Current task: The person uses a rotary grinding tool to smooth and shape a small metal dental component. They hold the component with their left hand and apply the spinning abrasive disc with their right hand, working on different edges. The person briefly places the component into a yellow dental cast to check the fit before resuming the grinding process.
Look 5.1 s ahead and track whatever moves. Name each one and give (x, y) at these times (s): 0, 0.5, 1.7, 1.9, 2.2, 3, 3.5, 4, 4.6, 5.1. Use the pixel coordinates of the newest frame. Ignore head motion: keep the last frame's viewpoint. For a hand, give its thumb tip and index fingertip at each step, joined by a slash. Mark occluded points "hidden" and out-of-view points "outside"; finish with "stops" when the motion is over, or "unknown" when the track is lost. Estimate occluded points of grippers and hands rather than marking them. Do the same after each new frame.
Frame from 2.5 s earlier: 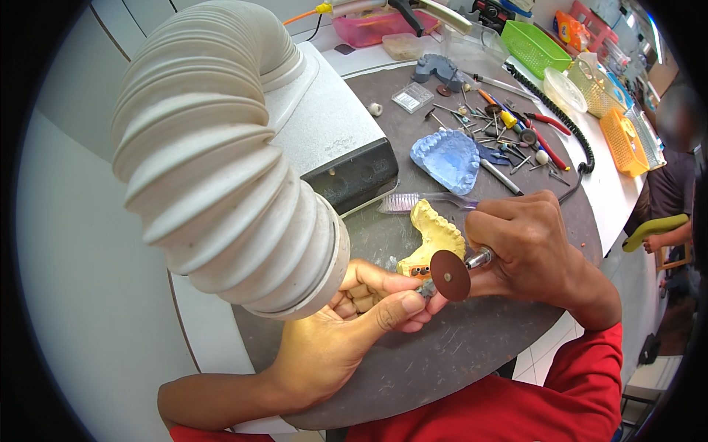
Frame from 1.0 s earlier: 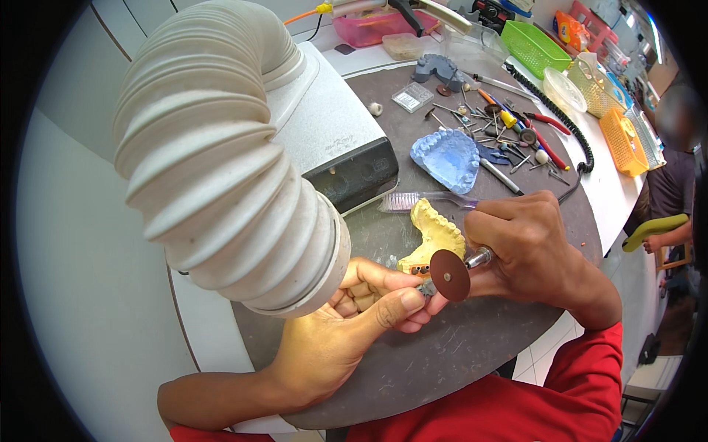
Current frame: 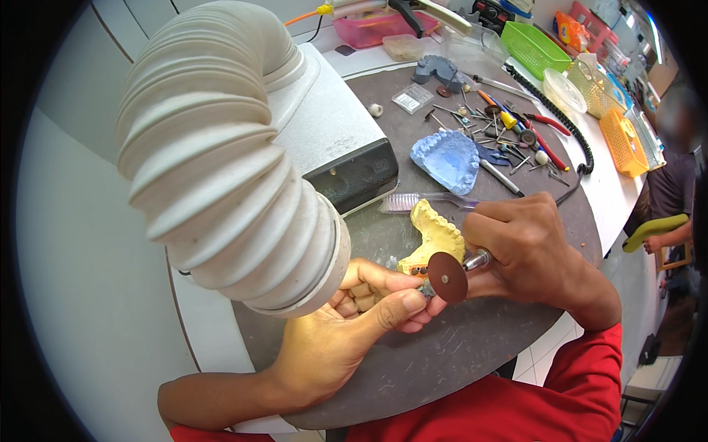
rotary grinding tool with brown abrasive disc: (478, 261) (489, 250) (479, 261) (477, 262) (479, 261) (481, 258) (477, 262) (477, 259) (480, 256) (482, 255)
right hand: (438, 292)/(486, 248) (444, 278)/(498, 242) (436, 293)/(487, 248) stops

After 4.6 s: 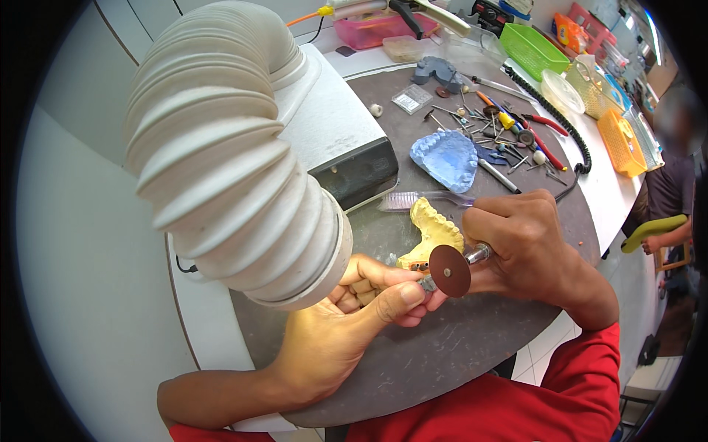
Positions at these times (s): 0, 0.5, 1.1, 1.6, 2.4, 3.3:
rotary grinding tool with brown abrasive disc: (478, 254) (480, 253) (483, 251) (481, 254) (480, 253) (492, 243)
left hand: (412, 288)/(413, 283) (410, 288)/(412, 284) (407, 286)/(409, 282) (407, 285)/(411, 283) (408, 287)/(413, 281) (406, 285)/(401, 274)
right hand: (436, 288)/(482, 245) (437, 287)/(484, 245) (439, 282)/(488, 242) (439, 284)/(482, 243) (438, 287)/(483, 244) (442, 277)/(496, 238)

